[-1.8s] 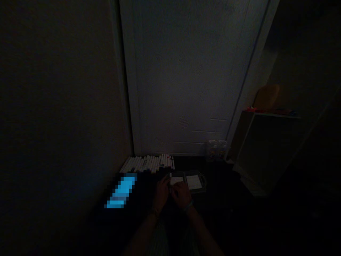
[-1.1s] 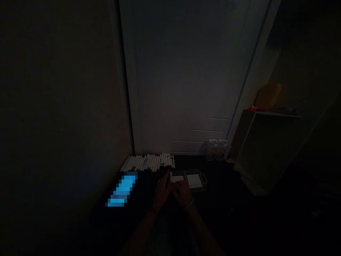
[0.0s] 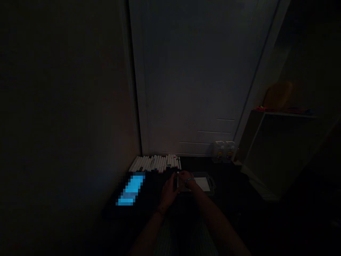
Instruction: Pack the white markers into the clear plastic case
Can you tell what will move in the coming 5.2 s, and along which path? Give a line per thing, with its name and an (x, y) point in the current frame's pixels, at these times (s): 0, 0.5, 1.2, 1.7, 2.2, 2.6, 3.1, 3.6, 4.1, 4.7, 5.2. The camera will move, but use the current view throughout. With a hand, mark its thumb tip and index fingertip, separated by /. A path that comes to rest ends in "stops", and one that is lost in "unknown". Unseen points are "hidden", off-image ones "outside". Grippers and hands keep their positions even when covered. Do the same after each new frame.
left hand: (179, 187)/(175, 174) (180, 187)/(177, 175) (181, 189)/(178, 175) (182, 191)/(180, 176) (187, 196)/(179, 177) (188, 197)/(180, 176) (188, 198)/(179, 176) (188, 198)/(179, 176) (188, 197)/(180, 176) (187, 196)/(179, 176) (186, 193)/(180, 176)

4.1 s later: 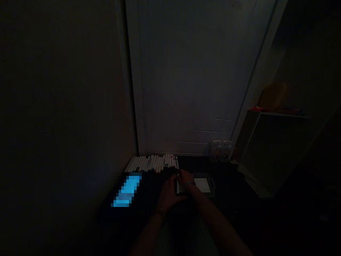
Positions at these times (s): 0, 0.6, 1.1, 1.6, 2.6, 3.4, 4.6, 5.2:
white marker with green band: (177, 162) (177, 162) (177, 162) (176, 163) (186, 169) (180, 180) stops
left hand: (186, 197)/(177, 176) (185, 196)/(176, 176) (183, 193)/(177, 176) (179, 191)/(179, 180) (175, 184)/(175, 177) (167, 179)/(165, 174) (168, 179)/(168, 179) (173, 181)/(173, 182)
right hand: (178, 176)/(179, 173) (177, 180)/(179, 174) (181, 170)/(179, 166) (178, 165)/(179, 164) (188, 180)/(184, 177) (186, 185)/(183, 179) (186, 182)/(186, 178) (189, 181)/(187, 179)

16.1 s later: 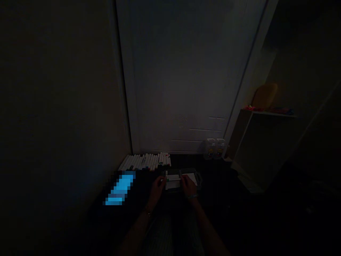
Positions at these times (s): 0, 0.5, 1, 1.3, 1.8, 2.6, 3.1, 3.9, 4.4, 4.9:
white marker with green band: (173, 179) (173, 179) (173, 179) (173, 179) (174, 179) (162, 160) (161, 162) (164, 161) stops
white marker with green band: hidden hidden (169, 159) (169, 159) (169, 159) (169, 159) (169, 158) (169, 156) (170, 176) (171, 178)
right hand: (183, 178)/(181, 178) (183, 178)/(181, 178) (183, 178)/(181, 178) (183, 178)/(181, 178) (184, 178)/(182, 177) (158, 160)/(163, 154) (160, 162)/(162, 156) (164, 160)/(168, 154) (180, 177)/(178, 173) (183, 181)/(180, 177)

